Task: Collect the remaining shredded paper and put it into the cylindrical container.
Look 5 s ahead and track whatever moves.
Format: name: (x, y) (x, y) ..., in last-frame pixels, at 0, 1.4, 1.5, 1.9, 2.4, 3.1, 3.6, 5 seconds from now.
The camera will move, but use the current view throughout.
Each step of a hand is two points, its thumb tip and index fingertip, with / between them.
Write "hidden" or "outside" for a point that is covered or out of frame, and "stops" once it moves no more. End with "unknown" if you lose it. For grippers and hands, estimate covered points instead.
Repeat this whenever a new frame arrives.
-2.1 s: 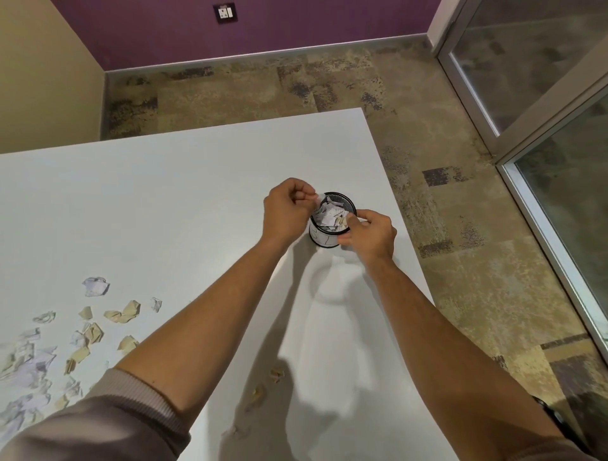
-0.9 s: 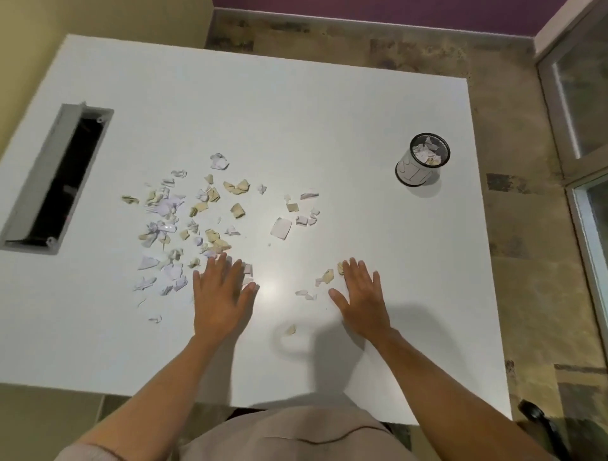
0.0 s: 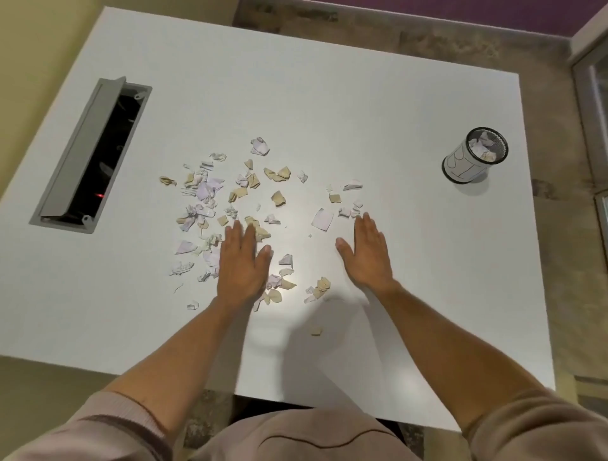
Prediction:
bunch of white and tan paper scraps: (290, 261) (294, 280) (294, 277) (294, 276) (296, 278) (344, 265) (440, 217) (509, 128)
left hand: (267, 245)/(249, 225) (283, 311)/(264, 270) (286, 307)/(268, 266) (292, 293)/(286, 266) (273, 286)/(281, 284) (324, 267)/(328, 263) (427, 222)/(432, 215) (494, 144)/(494, 138)
right hand: (342, 238)/(361, 217) (320, 315)/(331, 283) (316, 306)/(324, 276) (295, 293)/(299, 263) (316, 285)/(309, 286) (366, 270)/(364, 266) (459, 229)/(458, 227) (507, 138)/(506, 131)

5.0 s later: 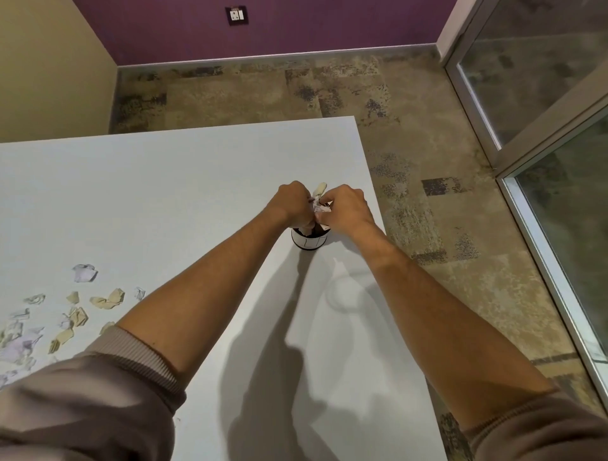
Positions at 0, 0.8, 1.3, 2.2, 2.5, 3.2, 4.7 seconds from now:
left hand: (308, 222)/(304, 217) (307, 213)/(303, 218) (309, 213)/(304, 209) (318, 220)/(320, 225) (322, 221)/(318, 223) (319, 219)/(314, 218) (324, 222)/(317, 231)
right hand: (320, 212)/(320, 202) (327, 219)/(321, 222) (339, 204)/(337, 199) (334, 220)/(334, 212) (329, 219)/(334, 216) (328, 218)/(333, 219) (328, 220)/(332, 222)

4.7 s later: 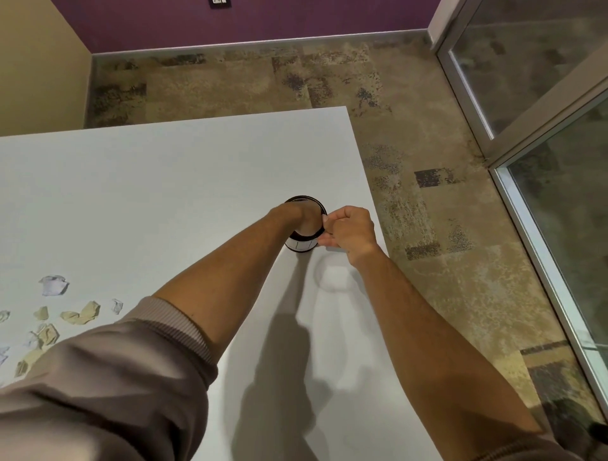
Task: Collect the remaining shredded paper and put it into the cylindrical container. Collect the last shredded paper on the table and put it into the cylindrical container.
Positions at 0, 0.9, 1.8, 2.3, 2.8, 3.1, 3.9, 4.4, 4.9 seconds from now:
bunch of white and lilac paper scraps: hidden hidden outside outside outside (7, 438) (74, 399) (90, 416) (83, 439)
left hand: (316, 224)/(309, 233) (258, 218)/(271, 220) outside/(80, 435) outside outside/(7, 451) outside (57, 413)/(54, 376) outside/(79, 407) outside/(29, 433)
right hand: (321, 221)/(325, 223) (331, 210)/(330, 227) (184, 431)/(208, 389) outside outside/(149, 413) (139, 388)/(172, 350) (86, 381)/(110, 342) (86, 440)/(89, 401) outside/(136, 408)

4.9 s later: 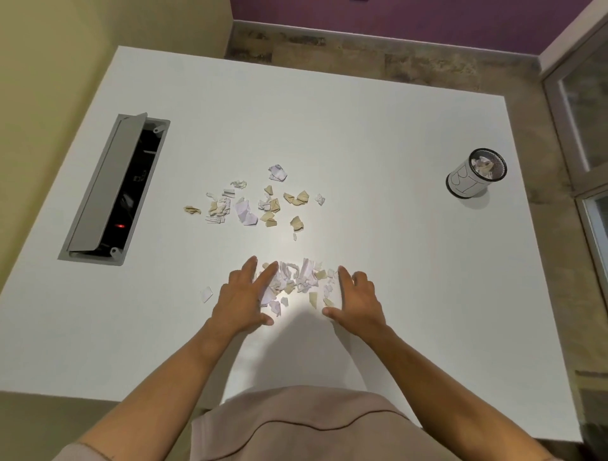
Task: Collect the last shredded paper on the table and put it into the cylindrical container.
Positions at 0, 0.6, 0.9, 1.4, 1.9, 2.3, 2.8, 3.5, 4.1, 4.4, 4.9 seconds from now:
bunch of white and lilac paper scraps: (295, 282) (296, 285) (297, 285) (302, 286) (322, 280) (374, 265) (471, 220) (505, 165) (507, 165) (501, 164) (471, 172)
left hand: (275, 323)/(272, 262) (296, 313)/(289, 261) (291, 293)/(294, 277) (287, 293)/(291, 294) (303, 291)/(308, 285) (362, 272)/(366, 264) (470, 225)/(481, 218) (495, 172)/(497, 167) (504, 169)/(505, 161) (493, 154)/(501, 150) (473, 163)/(474, 157)
right hand: (324, 308)/(342, 269) (295, 303)/(302, 260) (306, 286)/(303, 279) (321, 288)/(315, 296) (338, 282)/(340, 280) (394, 263)/(396, 259) (491, 220)/(491, 214) (518, 165)/(523, 162) (515, 164)/(519, 160) (512, 162)/(522, 155) (486, 168)/(480, 175)

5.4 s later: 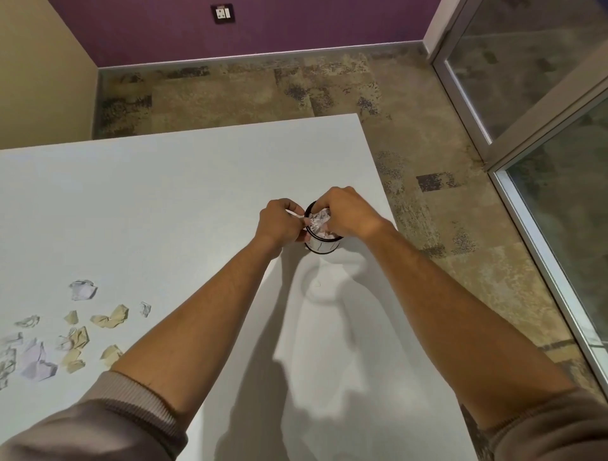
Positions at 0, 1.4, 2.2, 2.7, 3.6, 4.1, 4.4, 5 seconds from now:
tiny paper scrap: hidden hidden hidden (315, 284) (338, 232) hidden hidden hidden
left hand: (308, 224)/(302, 218) (300, 219)/(290, 223) (258, 323)/(248, 294) (257, 321)/(248, 294) (253, 327)/(247, 302) (151, 448)/(144, 408) outside outside
right hand: (328, 220)/(314, 212) (336, 213)/(319, 210) (318, 295)/(324, 289) (320, 284)/(321, 291) (344, 236)/(341, 232) (238, 364)/(244, 344) (175, 458)/(203, 400) outside/(164, 413)

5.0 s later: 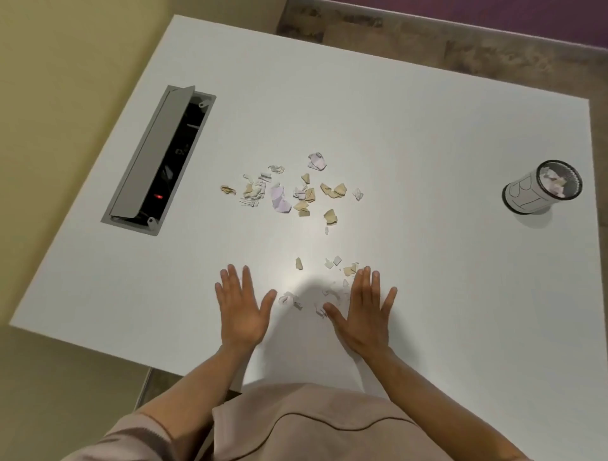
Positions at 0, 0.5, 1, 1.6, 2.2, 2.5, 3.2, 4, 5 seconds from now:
bunch of tan and lilac paper scraps: (295, 193) (295, 193) (296, 195) (297, 198) (306, 219) (307, 218) (309, 225) (349, 229) (571, 209)
left hand: (269, 292)/(243, 268) (289, 249)/(279, 226) (266, 195)/(247, 177) (284, 173)/(276, 159) (302, 219)/(302, 196) (301, 238)/(291, 194) (301, 228)/(306, 232) (340, 224)/(338, 219) (564, 198)/(556, 192)
right hand: (328, 303)/(362, 272) (333, 249)/(347, 227) (330, 210)/(348, 188) (313, 169)/(317, 152) (315, 210)/(311, 198) (314, 229)/(329, 189) (314, 230)/(313, 227) (361, 225)/(362, 228) (600, 217)/(601, 214)

